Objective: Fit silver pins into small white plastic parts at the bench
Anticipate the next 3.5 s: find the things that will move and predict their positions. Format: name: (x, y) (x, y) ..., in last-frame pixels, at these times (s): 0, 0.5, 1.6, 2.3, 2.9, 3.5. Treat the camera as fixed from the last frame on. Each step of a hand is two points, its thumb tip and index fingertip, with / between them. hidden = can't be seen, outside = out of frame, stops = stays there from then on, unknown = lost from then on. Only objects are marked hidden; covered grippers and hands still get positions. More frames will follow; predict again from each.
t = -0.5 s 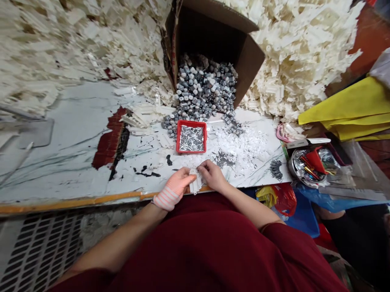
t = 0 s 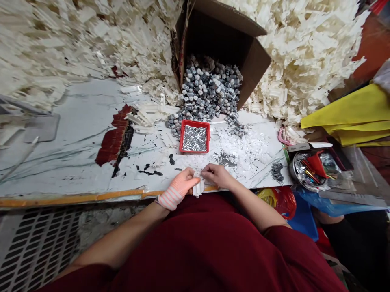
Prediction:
small white plastic housing: (198, 185) (196, 182) (198, 177) (201, 179) (202, 179) (207, 176)
left hand: (202, 177)/(196, 176) (201, 174)/(195, 173) (200, 172)/(195, 172) (204, 173)/(198, 172) (206, 173)/(199, 172) (209, 171)/(203, 168)
right hand: (205, 170)/(204, 172) (217, 157)/(214, 156) (207, 167)/(208, 170) (205, 169)/(206, 170) (207, 170)/(207, 172) (214, 164)/(212, 164)

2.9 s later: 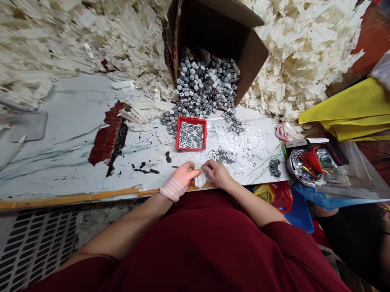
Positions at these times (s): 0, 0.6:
right hand: (205, 167)/(204, 169) (211, 161)/(209, 161)

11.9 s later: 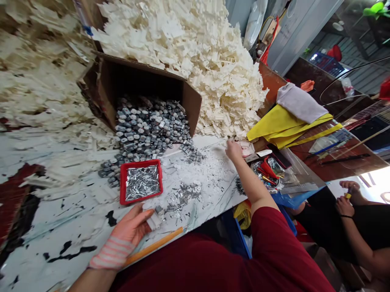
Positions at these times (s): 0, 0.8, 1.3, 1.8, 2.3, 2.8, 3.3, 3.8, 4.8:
small white plastic housing: (155, 217) (146, 229) (144, 232) (143, 231) (148, 227) (139, 233) (150, 227) (144, 228) (145, 217)
flat white plastic cover piece: hidden (212, 155) (203, 159) (199, 152) (207, 153) (200, 158) (167, 218) (153, 213) (147, 212)
bunch of cream plastic strips: (230, 141) (203, 153) hidden hidden hidden hidden hidden hidden hidden
left hand: (156, 208)/(156, 200) (146, 219)/(147, 214) (146, 220)/(144, 218) (143, 221)/(142, 217) (149, 216)/(147, 214) (145, 220)/(138, 222) (152, 216)/(152, 214) (152, 219)/(153, 215) (154, 223)/(144, 209)
right hand: (228, 149)/(227, 144) (212, 160)/(215, 157) (208, 159)/(209, 158) (201, 154)/(199, 152) (210, 155)/(210, 153) (204, 160)/(206, 155) (166, 207)/(168, 198) (150, 217)/(157, 207) (139, 229)/(158, 215)

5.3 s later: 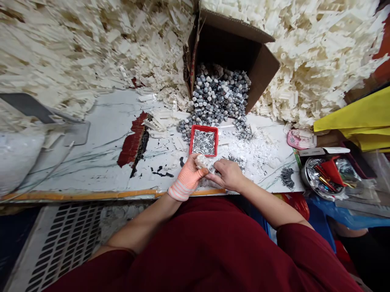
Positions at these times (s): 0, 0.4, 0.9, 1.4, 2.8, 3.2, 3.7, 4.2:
left hand: (209, 168)/(202, 157) (211, 171)/(207, 160) (164, 179)/(158, 178) (179, 162)/(174, 156) (214, 178)/(209, 177) (212, 175)/(206, 174) (209, 172)/(204, 172) (211, 171)/(206, 171)
right hand: (205, 177)/(215, 173) (201, 177)/(206, 168) (216, 173)/(216, 170) (236, 163)/(234, 160) (215, 174)/(215, 173) (228, 158)/(224, 157) (233, 159)/(231, 157) (221, 160)/(219, 160)

